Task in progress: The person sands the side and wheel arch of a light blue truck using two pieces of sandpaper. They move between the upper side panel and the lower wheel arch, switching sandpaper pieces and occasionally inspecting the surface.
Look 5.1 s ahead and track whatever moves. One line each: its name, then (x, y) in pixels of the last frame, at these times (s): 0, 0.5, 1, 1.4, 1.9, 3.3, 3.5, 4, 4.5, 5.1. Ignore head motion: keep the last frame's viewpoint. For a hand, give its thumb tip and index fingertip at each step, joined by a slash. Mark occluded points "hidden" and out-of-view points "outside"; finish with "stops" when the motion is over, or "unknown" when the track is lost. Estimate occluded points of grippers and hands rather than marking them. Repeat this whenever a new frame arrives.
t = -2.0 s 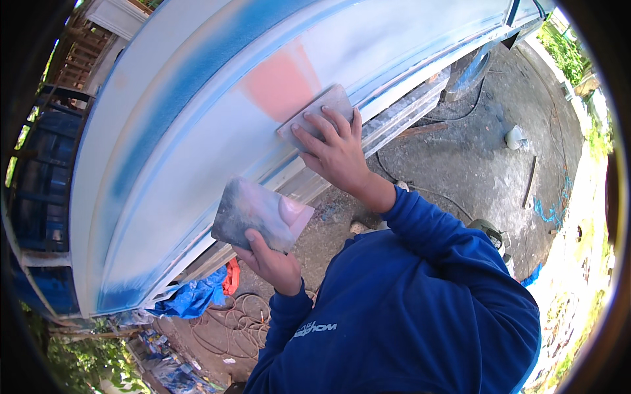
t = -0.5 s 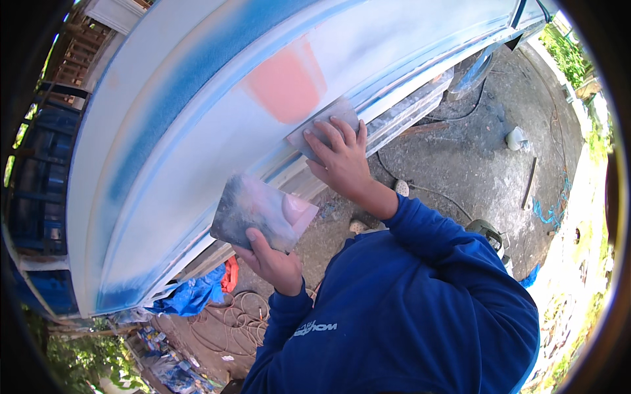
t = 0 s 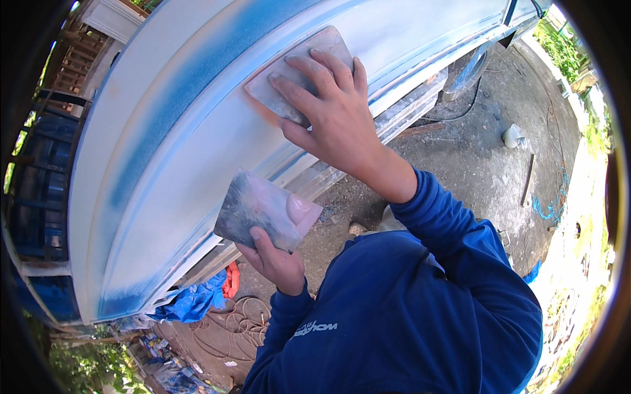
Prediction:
metal plate with a blob of pink filler: (262, 214) (264, 209) (274, 201) (405, 129) (513, 94) (540, 64) (520, 72) (498, 79) (485, 82) (480, 77)
thin grey metal spreader sheet: (300, 77) (314, 95) (373, 157) (480, 139) (540, 135) (536, 91) (511, 88) (493, 93) (476, 98) (493, 74)
right hand: (289, 121)/(277, 83) (305, 134)/(295, 102) (367, 191)/(369, 149) (478, 158)/(477, 127) (534, 151)/(536, 124) (539, 99)/(538, 93) (512, 89)/(509, 87) (492, 83)/(487, 80) (479, 97)/(475, 95) (495, 81)/(493, 75)

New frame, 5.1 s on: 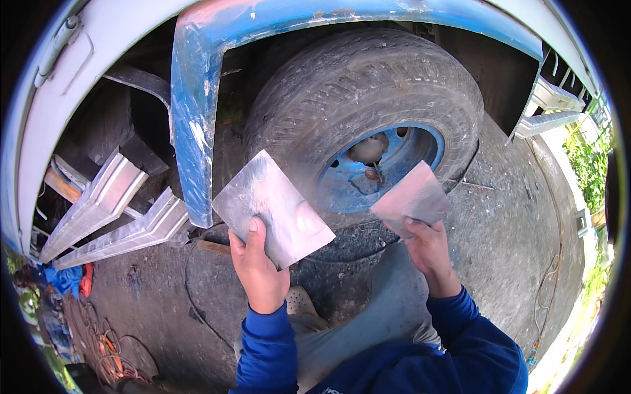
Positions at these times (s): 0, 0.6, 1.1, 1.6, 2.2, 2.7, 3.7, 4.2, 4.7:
metal plate with a blob of pink filler: (272, 209) (282, 211) (296, 220) (298, 211) (313, 206) (342, 209) (340, 223) (340, 220) (303, 245)
thin grey metal spreader sheet: (412, 200) (373, 265) (374, 263) (397, 224) (424, 172) (384, 181) (262, 27) (282, 33) (336, 170)
left hand: (252, 221)/(247, 200) (265, 218)/(261, 194) (280, 220)/(278, 195) (285, 212)/(284, 185) (306, 203)/(299, 187) (334, 215)/(329, 199) (335, 215)/(331, 203) (334, 214)/(329, 202) (283, 213)/(280, 191)
right hand: (406, 223)/(408, 202) (391, 256)/(362, 257) (390, 254)/(365, 256) (404, 223)/(389, 204) (425, 193)/(418, 185) (384, 182)/(401, 127) (319, 44)/(306, 4) (357, 46)/(318, 5) (407, 154)/(365, 124)

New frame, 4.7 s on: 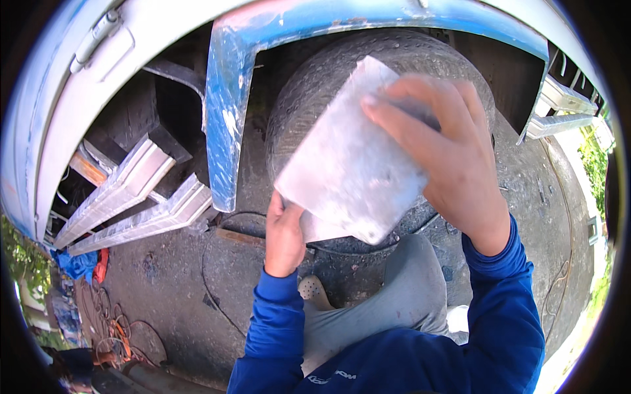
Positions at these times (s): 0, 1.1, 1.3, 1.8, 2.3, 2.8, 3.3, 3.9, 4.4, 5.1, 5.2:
metal plate with a blob of pink filler: (320, 228) (301, 204) (312, 205) (322, 195) (326, 196) (314, 179) (325, 184) (308, 183) (308, 187) (315, 180) (313, 180)
thin grey metal spreader sheet: (353, 153) (379, 235) (354, 99) (324, 26) (334, 31) (436, 173) (376, 233) (385, 243) (372, 244) (347, 50) (347, 35)
left hand: (304, 197)/(302, 177) (290, 202)/(291, 183) (299, 195)/(297, 178) (309, 193)/(309, 177) (315, 192)/(315, 178) (295, 180)/(294, 164) (319, 189)/(315, 171) (294, 189)/(287, 173) (297, 193)/(290, 176) (302, 184)/(294, 166) (300, 184)/(293, 165)
right hand: (413, 141)/(377, 115) (397, 220)/(371, 214) (414, 106)/(390, 66) (388, 29)/outside (406, 43)/(381, 5) (406, 187)/(401, 154) (370, 241)/(370, 204) (409, 233)/(383, 227) (397, 235)/(367, 227) (408, 70)/(393, 28) (410, 52)/(394, 13)

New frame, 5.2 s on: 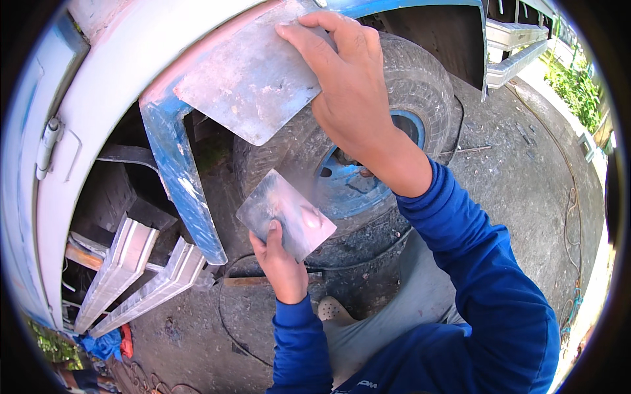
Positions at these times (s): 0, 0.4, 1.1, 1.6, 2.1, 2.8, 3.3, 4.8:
metal plate with a blob of pink filler: (285, 215) (281, 218) (295, 214) (319, 216) (341, 216) (337, 207) (341, 220) (292, 215)
thin grey metal spreader sheet: (253, 71) (243, 63) (312, 144) (412, 166) (388, 235) (383, 246) (392, 219) (380, 231)
left hand: (273, 223)/(262, 207) (268, 226)/(259, 211) (278, 218)/(271, 205) (303, 220)/(298, 208) (335, 218)/(326, 206) (331, 221)/(324, 210) (328, 221)/(323, 211) (291, 232)/(263, 222)
right hand: (323, 59)/(288, 29) (318, 57)/(284, 11) (377, 122)/(333, 87) (414, 194)/(409, 177) (387, 252)/(371, 229) (399, 260)/(369, 256) (403, 236)/(383, 222) (398, 237)/(375, 229)

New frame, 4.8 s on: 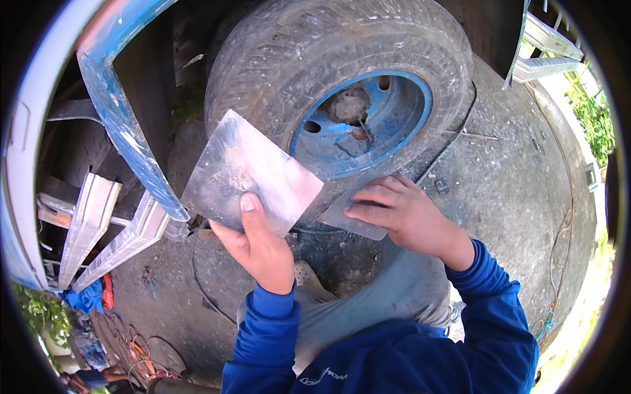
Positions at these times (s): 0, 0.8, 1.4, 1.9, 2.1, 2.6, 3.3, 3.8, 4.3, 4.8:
metal plate with a blob of pink filler: (251, 177) (258, 183) (265, 177) (275, 171) (286, 168) (299, 173) (279, 175) (264, 179) (267, 175) (283, 168)
thin grey metal spreader sheet: (359, 209) outside outside outside outside (356, 206) (368, 190) outside outside outside
left hand: (246, 199)/(218, 183) (243, 196)/(229, 179) (252, 189)/(241, 171) (264, 181)/(253, 164) (273, 179)/(261, 160) (287, 179)/(283, 160) (271, 199)/(247, 176) (252, 198)/(236, 180) (254, 191)/(241, 172) (273, 182)/(260, 162)
right hand: (380, 220)/(354, 206) outside outside outside outside (371, 226)/(339, 211) (386, 218)/(351, 207) (487, 13)/outside outside outside

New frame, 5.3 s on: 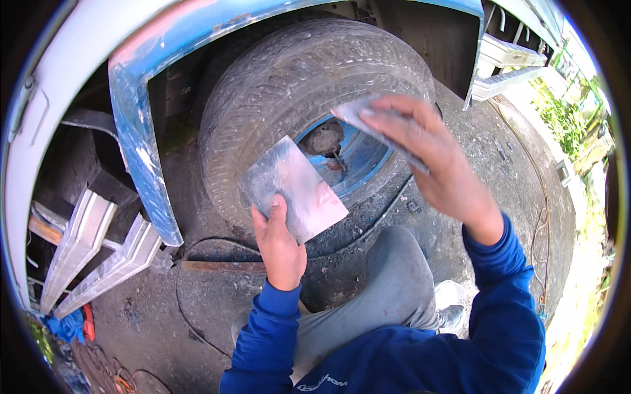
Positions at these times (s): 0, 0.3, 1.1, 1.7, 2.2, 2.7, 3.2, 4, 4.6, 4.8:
metal plate with a blob of pink filler: (293, 190) (298, 201) (253, 198) (269, 196) (282, 192) (288, 190) (307, 197) (258, 192) (273, 196) (279, 196)
thin grey metal spreader sheet: (377, 130) (349, 208) (378, 167) outside outside (418, 1) (356, 201) (396, 144) (424, 3) (427, 2)
left hand: (276, 199)/(271, 183) (284, 204)/(278, 190) (250, 219)/(222, 204) (263, 213)/(244, 196) (277, 203)/(263, 187) (277, 198)/(265, 183) (290, 198)/(287, 186) (254, 211)/(230, 198) (265, 211)/(243, 195) (272, 208)/(254, 194)
right hand: (401, 152)/(366, 118) (365, 227)/(337, 209) (392, 188)/(371, 166) (427, 10)/outside outside (454, 20)/outside (379, 221)/(345, 205) (414, 166)/(391, 140) (438, 9)/outside (441, 10)/outside

